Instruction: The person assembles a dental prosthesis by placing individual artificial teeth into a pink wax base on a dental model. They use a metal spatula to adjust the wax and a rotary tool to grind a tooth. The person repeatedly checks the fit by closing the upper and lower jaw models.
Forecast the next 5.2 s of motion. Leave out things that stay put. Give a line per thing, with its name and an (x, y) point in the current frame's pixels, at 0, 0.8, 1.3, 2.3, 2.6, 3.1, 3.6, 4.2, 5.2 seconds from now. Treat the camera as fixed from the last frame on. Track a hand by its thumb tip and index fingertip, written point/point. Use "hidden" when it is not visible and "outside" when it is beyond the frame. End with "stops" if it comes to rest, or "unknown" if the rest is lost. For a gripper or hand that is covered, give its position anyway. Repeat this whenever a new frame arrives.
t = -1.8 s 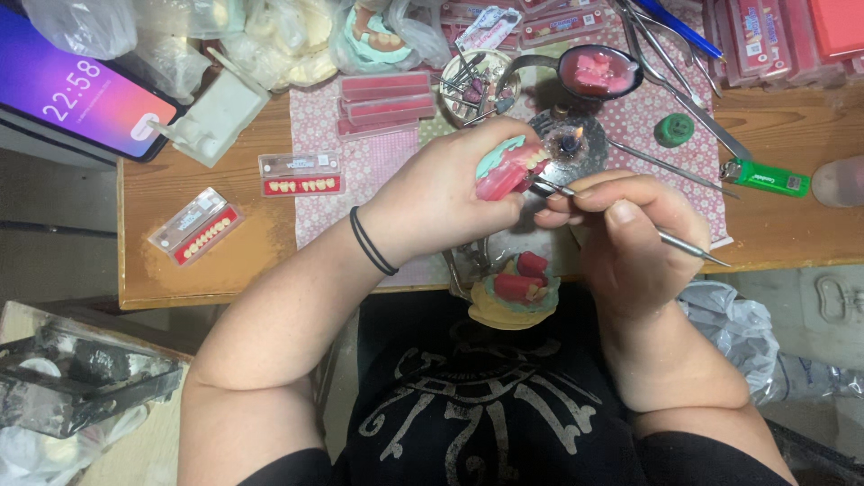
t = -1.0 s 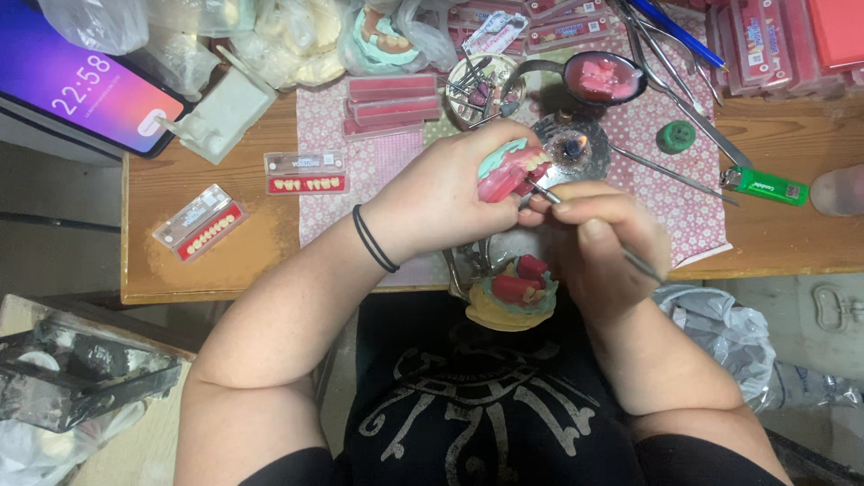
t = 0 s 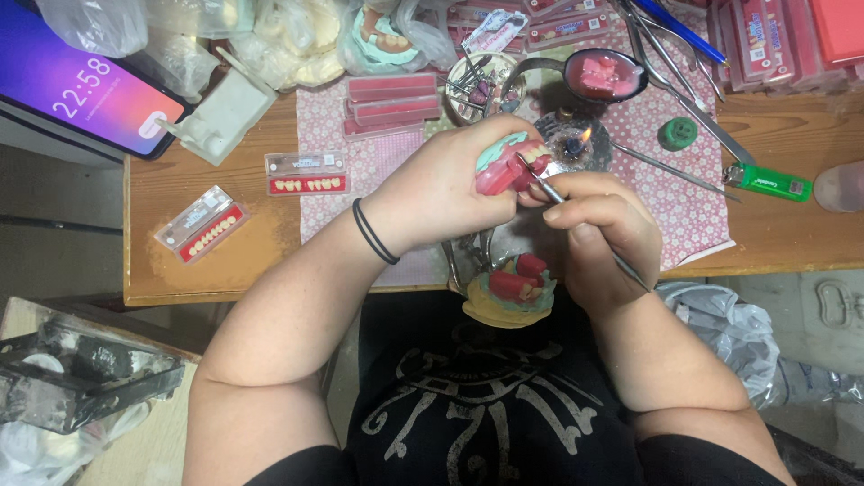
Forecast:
hinged dental jaw model with pink wax: (508, 175) (508, 176) (509, 174) (509, 175) (505, 176) (496, 171) (512, 170) (507, 178) (447, 214)
metal wax spatula: (583, 223) (588, 222) (579, 229) (585, 233) (585, 184) (520, 165) (716, 119) (712, 51) (534, 211)
left hand: (528, 203)/(537, 147) (533, 205)/(539, 144) (529, 208)/(538, 143) (507, 202)/(537, 149) (507, 197)/(518, 166) (513, 198)/(535, 138) (504, 199)/(542, 139) (498, 208)/(540, 155) (459, 247)/(450, 154)
right hand: (583, 220)/(548, 223) (583, 219)/(565, 223) (576, 227)/(550, 226) (562, 225)/(590, 220) (537, 184)/(557, 188) (491, 161)/(497, 173) (690, 91)/(679, 137) (643, 47)/(699, 33) (479, 221)/(520, 228)

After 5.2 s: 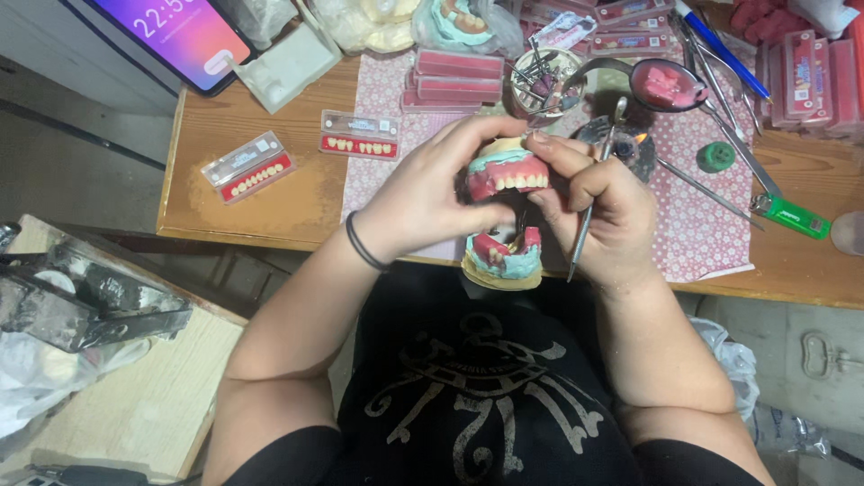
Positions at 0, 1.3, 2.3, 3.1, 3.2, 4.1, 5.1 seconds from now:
hinged dental jaw model with pink wax: (508, 184) (515, 184) (512, 183) (514, 184) (513, 184) (510, 196) (514, 240)
metal wax spatula: (595, 190) (595, 195) (594, 195) (593, 195) (592, 195) (585, 220) (607, 251)
left hand: (511, 218)/(521, 127) (508, 186)/(513, 177) (501, 188)/(504, 181) (502, 192)/(505, 180) (503, 192)/(506, 180) (496, 324)/(482, 134) (513, 296)/(513, 200)
right hand: (538, 193)/(578, 205) (527, 185)/(566, 214) (529, 183)/(568, 212) (527, 183)/(566, 214) (529, 184)/(567, 215) (513, 283)/(570, 228) (522, 291)/(586, 275)

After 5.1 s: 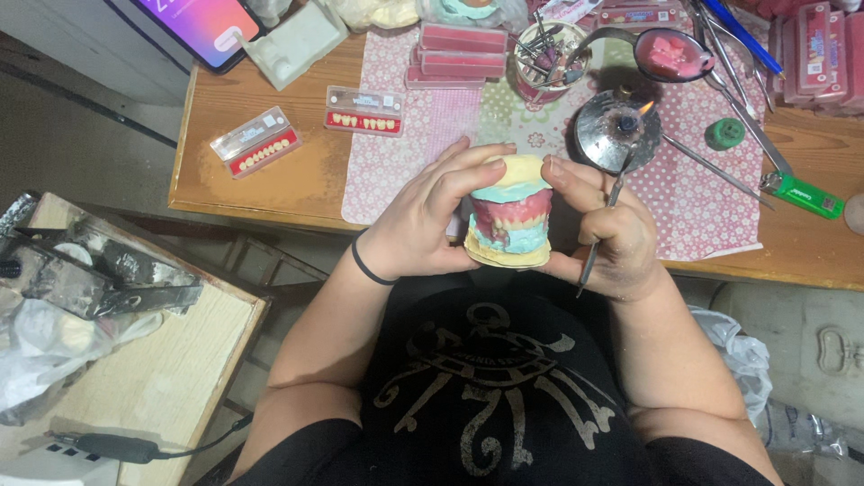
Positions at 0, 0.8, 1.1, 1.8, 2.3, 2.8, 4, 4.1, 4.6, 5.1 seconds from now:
hinged dental jaw model with pink wax: (510, 208) (516, 211) (519, 210) (517, 210) (517, 209) (517, 209) (526, 166) (519, 158) (534, 133) (553, 159)
metal wax spatula: (603, 219) (603, 230) (605, 231) (603, 228) (604, 227) (604, 226) (633, 208) (637, 208) (699, 168) (686, 167)
left hand: (509, 265)/(509, 166) (507, 222)/(522, 154) (508, 222)/(523, 154) (491, 219)/(519, 154) (495, 220)/(521, 154) (492, 217)/(518, 150) (511, 159)/(528, 104) (509, 145)/(517, 84) (541, 141)/(541, 81) (559, 169)/(575, 117)
right hand: (518, 260)/(582, 242) (509, 255)/(574, 244) (511, 254)/(576, 243) (508, 253)/(577, 243) (511, 254)/(577, 243) (514, 252)/(577, 241) (563, 213)/(617, 219) (564, 217)/(618, 222) (693, 146)/(687, 143) (680, 154)/(674, 147)

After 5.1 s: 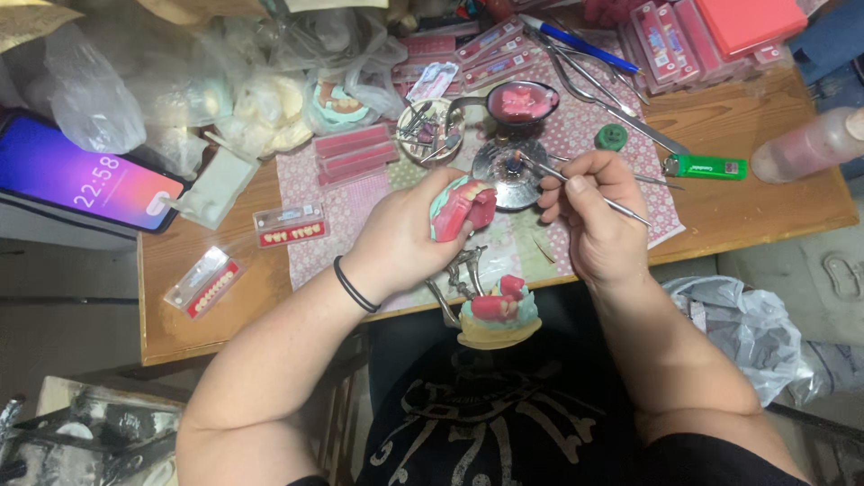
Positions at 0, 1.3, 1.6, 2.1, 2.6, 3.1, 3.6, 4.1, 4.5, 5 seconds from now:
metal wax spatula: (583, 188) (578, 190) (580, 192) (579, 193) (581, 192) (579, 195) (529, 245) stops
right hand: (572, 180)/(568, 172) (577, 181)/(565, 180) (574, 182)/(562, 181) (574, 183)/(562, 180) (574, 183)/(563, 180) (572, 185)/(563, 179) (525, 257)/(514, 239) (528, 250)/(515, 234) (529, 248)/(515, 234) (536, 245)/(520, 234)

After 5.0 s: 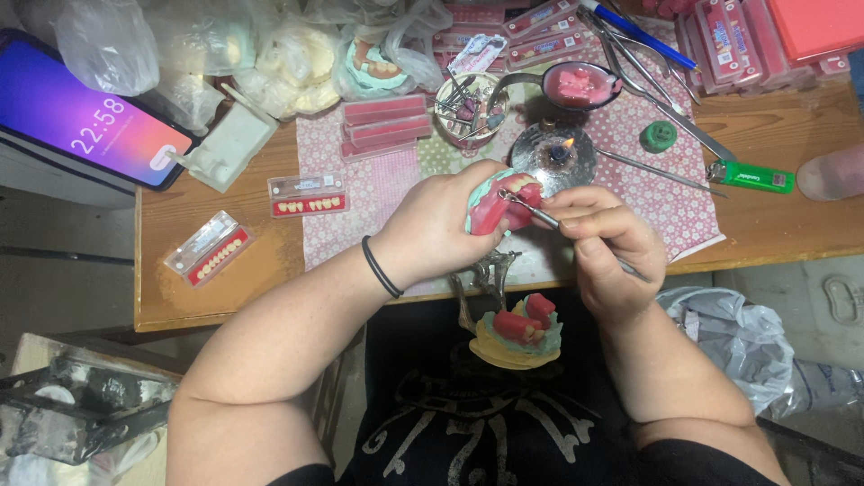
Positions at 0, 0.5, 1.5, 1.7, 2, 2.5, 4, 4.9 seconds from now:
hinged dental jaw model with pink wax: (501, 211) (500, 212) (500, 210) (501, 210) (501, 210) (499, 210) (143, 318) (163, 322)
metal wax spatula: (572, 235) (616, 234) (592, 246) (594, 239) (593, 237) (670, 143) hidden hidden
left hand: (501, 226)/(511, 177) (503, 224)/(503, 182) (489, 233)/(508, 178) (488, 233)/(510, 178) (489, 233)/(512, 179) (488, 229)/(502, 180) (157, 333)/(147, 285) (167, 340)/(156, 290)
right hand: (585, 242)/(565, 229) (634, 234)/(615, 227) (592, 241)/(577, 237) (599, 243)/(583, 235) (595, 242)/(583, 231) (652, 140)/(651, 129) (318, 225)/(303, 227) (228, 228)/(237, 225)

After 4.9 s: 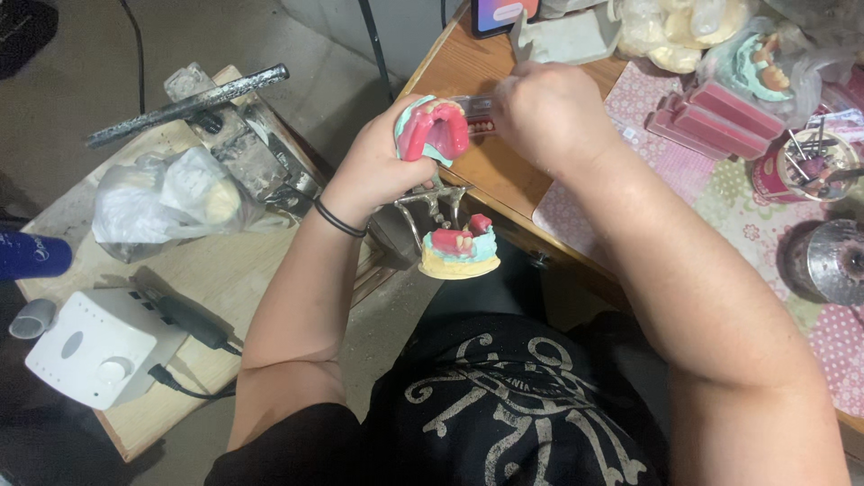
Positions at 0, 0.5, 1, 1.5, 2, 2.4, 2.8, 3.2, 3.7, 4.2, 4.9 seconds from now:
hinged dental jaw model with pink wax: (435, 144) (434, 144) (433, 144) (527, 161) (733, 241) (747, 235) (740, 229) (740, 228) (731, 228) stops
small artificial tooth: hidden hidden (491, 132) (688, 176) (807, 246) (832, 242) (791, 236) stops
left hand: (430, 161)/(447, 114) (427, 164)/(448, 108) (425, 167)/(445, 114) (516, 182)/(548, 130) (705, 249)/(781, 228) (715, 239)/(780, 227) (714, 236)/(765, 225) (714, 238)/(772, 229) (725, 241)/(745, 228) (722, 237)/(757, 228) (717, 237)/(752, 226)
right hand: (505, 107)/(514, 111) (498, 137)/(505, 128) (495, 146)/(503, 133) (694, 185)/(696, 171) (806, 252)/(836, 236) (832, 243)/(858, 229) (784, 240)/(803, 226) (782, 242)/(803, 224) (793, 244)/(806, 233) stops

